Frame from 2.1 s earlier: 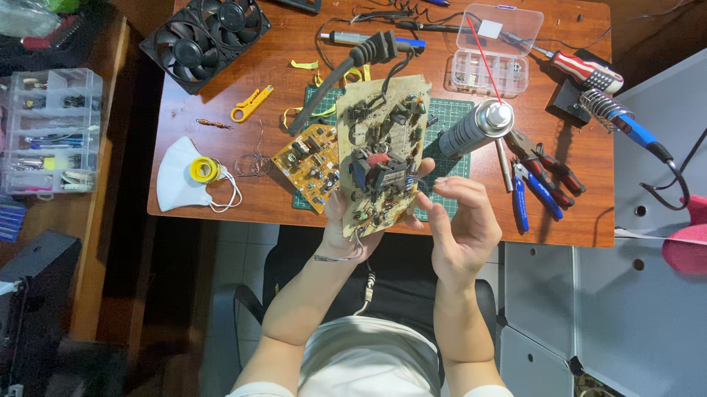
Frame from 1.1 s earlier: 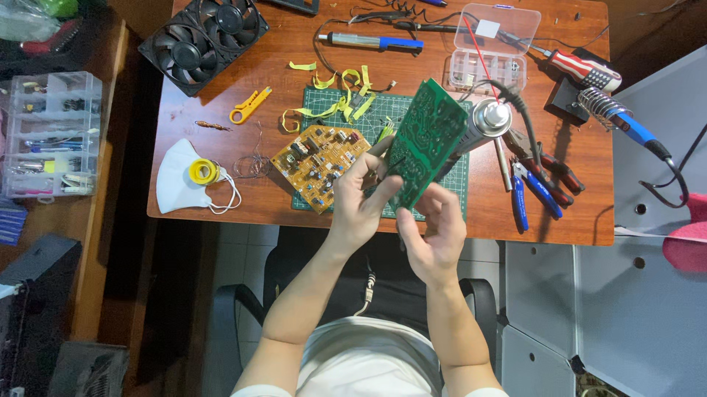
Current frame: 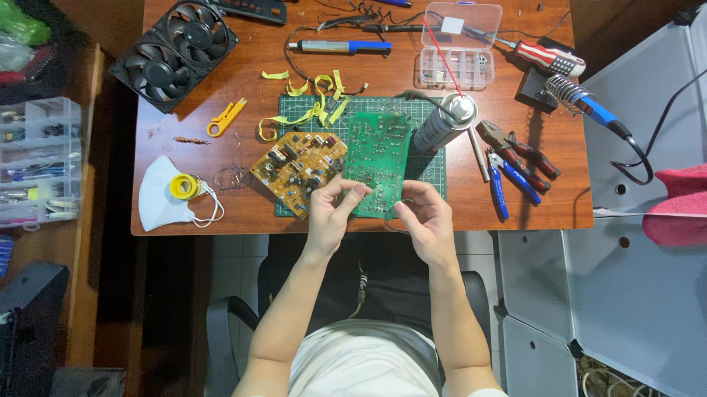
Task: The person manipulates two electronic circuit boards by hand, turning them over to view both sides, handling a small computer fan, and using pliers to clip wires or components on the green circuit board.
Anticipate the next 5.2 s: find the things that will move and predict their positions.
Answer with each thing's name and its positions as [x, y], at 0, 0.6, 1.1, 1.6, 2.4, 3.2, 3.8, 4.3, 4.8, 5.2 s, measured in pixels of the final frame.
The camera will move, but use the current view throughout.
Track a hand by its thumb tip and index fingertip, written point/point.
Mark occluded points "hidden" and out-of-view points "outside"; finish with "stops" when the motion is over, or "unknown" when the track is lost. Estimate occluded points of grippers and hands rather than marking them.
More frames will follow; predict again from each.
blue-handled cutting pliers: [505, 179] [502, 176] [521, 186] [403, 248] [387, 241] [374, 227] [382, 226] [385, 224] [386, 224] [385, 217]
left hand: [362, 187]/[368, 194] [357, 188]/[364, 189] [350, 176]/[360, 176] [360, 172]/[368, 168] [364, 181]/[369, 169] [360, 190]/[366, 182] [368, 194]/[373, 190] [365, 191]/[371, 188] [369, 196]/[374, 191] [363, 191]/[372, 186]
right hand: [396, 203]/[397, 184] [488, 187]/[508, 179] [528, 198]/[517, 204] [400, 248]/[397, 225] [391, 233]/[384, 233] [378, 240]/[377, 234] [389, 229]/[387, 234] [391, 238]/[372, 214] [394, 235]/[372, 224] [388, 237]/[380, 237]

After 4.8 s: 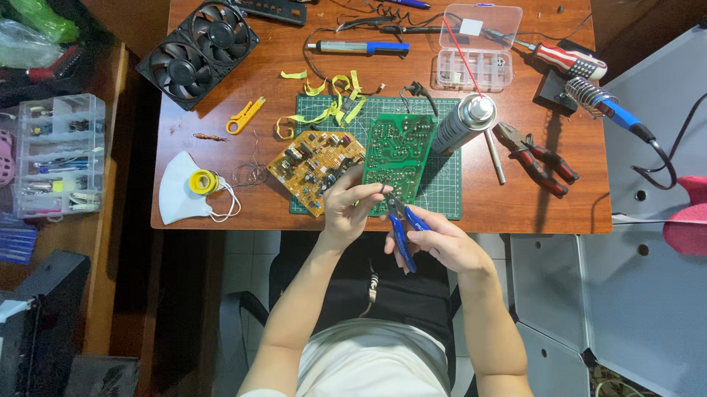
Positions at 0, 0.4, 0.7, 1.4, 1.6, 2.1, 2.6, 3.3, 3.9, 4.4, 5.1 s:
green circuit board with beige component side: [395, 160] [397, 159] [395, 160] [381, 163] [378, 158] [362, 147] [354, 144] [366, 179] [356, 204] [334, 167] [350, 147]
small black computer fan: hidden hidden hidden hidden hidden hidden hidden hidden hidden [460, 214] [427, 225]
blue-handled cutting pliers: [403, 223] [401, 216] [399, 214] [394, 211] [398, 209] [422, 199] [439, 201] [440, 186] stops
left hand: [385, 195]/[390, 191] [379, 190]/[388, 186] [367, 179]/[355, 139] [360, 145]/[405, 166] [356, 138]/[404, 152] [346, 133]/[382, 129] [335, 139]/[368, 126] [329, 172]/[374, 145] [305, 200]/[384, 172] [321, 153]/[357, 138] [358, 135]/[309, 97]
right hand: [409, 235]/[387, 223] [402, 237]/[394, 237] [394, 233]/[395, 236] [399, 228]/[398, 223] [402, 223]/[405, 211] [422, 215]/[422, 187] [439, 218]/[444, 183] [380, 199]/[390, 163] [415, 178]/[417, 191] [511, 160]/[478, 194] [484, 165]/[460, 200]

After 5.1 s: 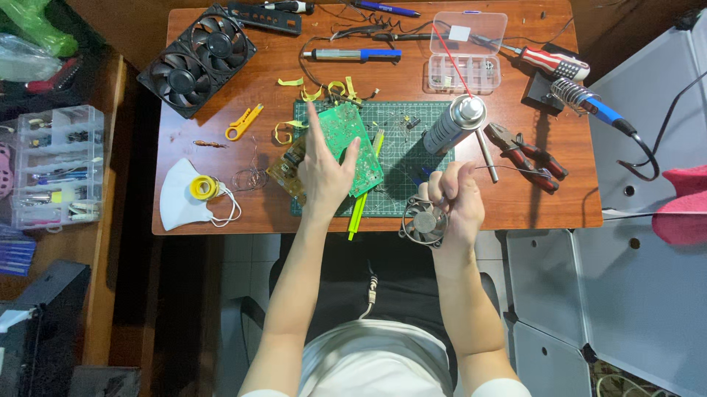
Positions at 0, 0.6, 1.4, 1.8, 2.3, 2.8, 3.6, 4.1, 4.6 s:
small black computer fan: [424, 222] [418, 218] [395, 203] [392, 209] [395, 219] [394, 221] [392, 216] [396, 232] [398, 238]
left hand: [355, 137]/[307, 102] [422, 253]/[405, 186] [377, 216]/[380, 201] [378, 215]/[391, 203] [374, 224]/[386, 215] [367, 229]/[387, 187] [375, 234]/[387, 191] [383, 259]/[385, 212] [394, 265]/[389, 220]
right hand: [477, 162]/[455, 196] [464, 156]/[443, 186] [419, 206]/[411, 189] [419, 210]/[412, 206] [422, 220]/[413, 219] [421, 227]/[411, 225] [438, 223]/[430, 217] [411, 262]/[418, 257] [436, 269]/[435, 257]

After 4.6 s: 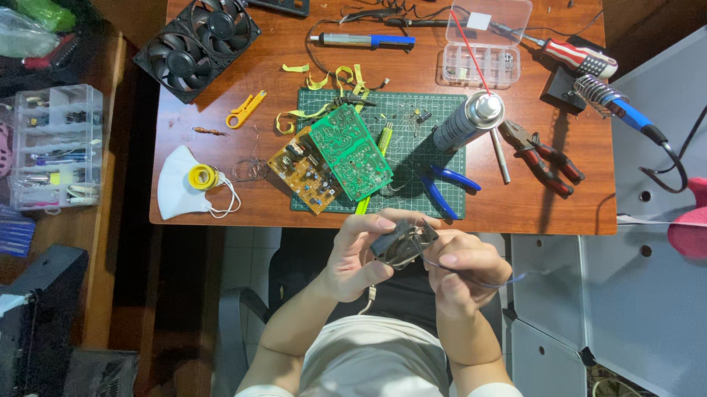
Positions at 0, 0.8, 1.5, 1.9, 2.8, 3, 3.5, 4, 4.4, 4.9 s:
small black computer fan: [403, 243] [392, 228] [394, 224] [396, 224] [404, 231] [406, 232] [408, 236] [401, 233] [392, 226] [386, 222]
left hand: [398, 270]/[394, 223] [386, 264]/[372, 217] [392, 254]/[378, 219] [392, 252]/[375, 216] [408, 259]/[393, 232] [412, 259]/[393, 230] [412, 257]/[395, 211] [415, 261]/[399, 200] [393, 255]/[377, 193] [380, 254]/[375, 185]
right hand: [442, 277]/[441, 264] [411, 244]/[404, 240] [410, 237]/[424, 223] [401, 233]/[412, 226] [416, 234]/[418, 239] [418, 232]/[419, 239] [415, 246]/[424, 232] [416, 239]/[420, 235] [409, 236]/[416, 238] [410, 238]/[414, 238]

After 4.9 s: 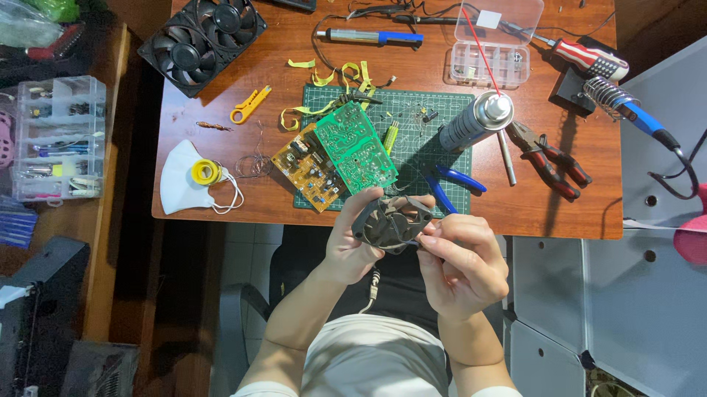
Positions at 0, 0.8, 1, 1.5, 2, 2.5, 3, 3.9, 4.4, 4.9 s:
green circuit board with beige component side: [357, 150] [357, 150] [357, 150] [357, 150] [357, 150] [357, 150] [351, 153] [376, 135] [392, 137] [391, 160]
small black computer fan: [391, 223] [401, 206] [401, 194] [403, 175] [386, 26] [389, 59] stops
yellow-brown circuit board: [310, 169] [310, 169] [310, 169] [310, 169] [310, 169] [310, 169] [310, 169] [310, 159] [301, 141] [303, 145]
left hand: [385, 255]/[381, 185] [400, 230]/[390, 174] [401, 223]/[392, 169] [416, 198]/[403, 148] [388, 41]/[384, 45] [393, 67]/[366, 51] [358, 189]/[353, 170] [341, 189]/[330, 179] [350, 179]/[336, 162] [371, 201]/[356, 165]
right hand: [416, 239]/[420, 240] [416, 227]/[417, 221] [410, 218]/[415, 211] [408, 207]/[412, 199] [386, 202]/[384, 189] [386, 194]/[387, 185] [390, 175]/[392, 161] [422, 166]/[421, 160] [432, 177]/[432, 169] [425, 195]/[423, 185]

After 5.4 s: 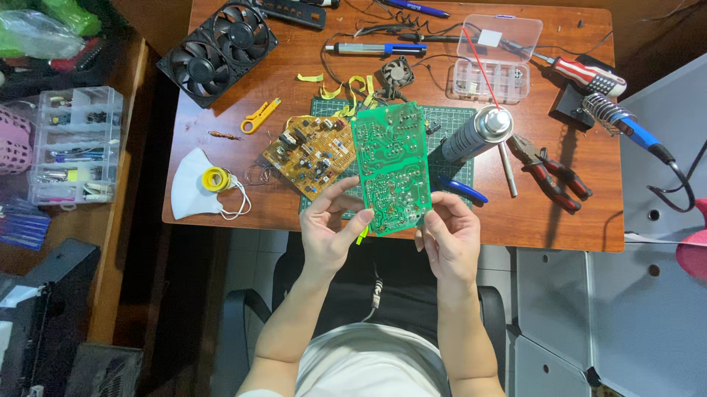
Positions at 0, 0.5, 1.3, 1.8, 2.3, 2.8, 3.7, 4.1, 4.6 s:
green circuit board with beige component side: [393, 169] [373, 197] [384, 191] [397, 190] [387, 191] [371, 179] [342, 178] [347, 169] [372, 196]
blue-handled cutting pliers: [456, 192] [456, 192] [456, 192] [456, 192] [456, 192] [442, 203] [460, 196] [457, 196] [449, 203]
left hand: [374, 215]/[357, 179] [311, 198]/[339, 157] [341, 196]/[350, 184] [342, 196]/[331, 202] [376, 232]/[338, 153] [364, 215]/[328, 163] [314, 227]/[334, 166] [320, 215]/[352, 185] [357, 249]/[329, 171]
right hand: [429, 213]/[429, 201] [431, 215]/[425, 208] [449, 205]/[446, 198] [448, 199]/[436, 200] [438, 196]/[426, 196] [423, 207]/[447, 177] [446, 204]/[468, 182] [443, 202]/[465, 179] [438, 196]/[451, 176]

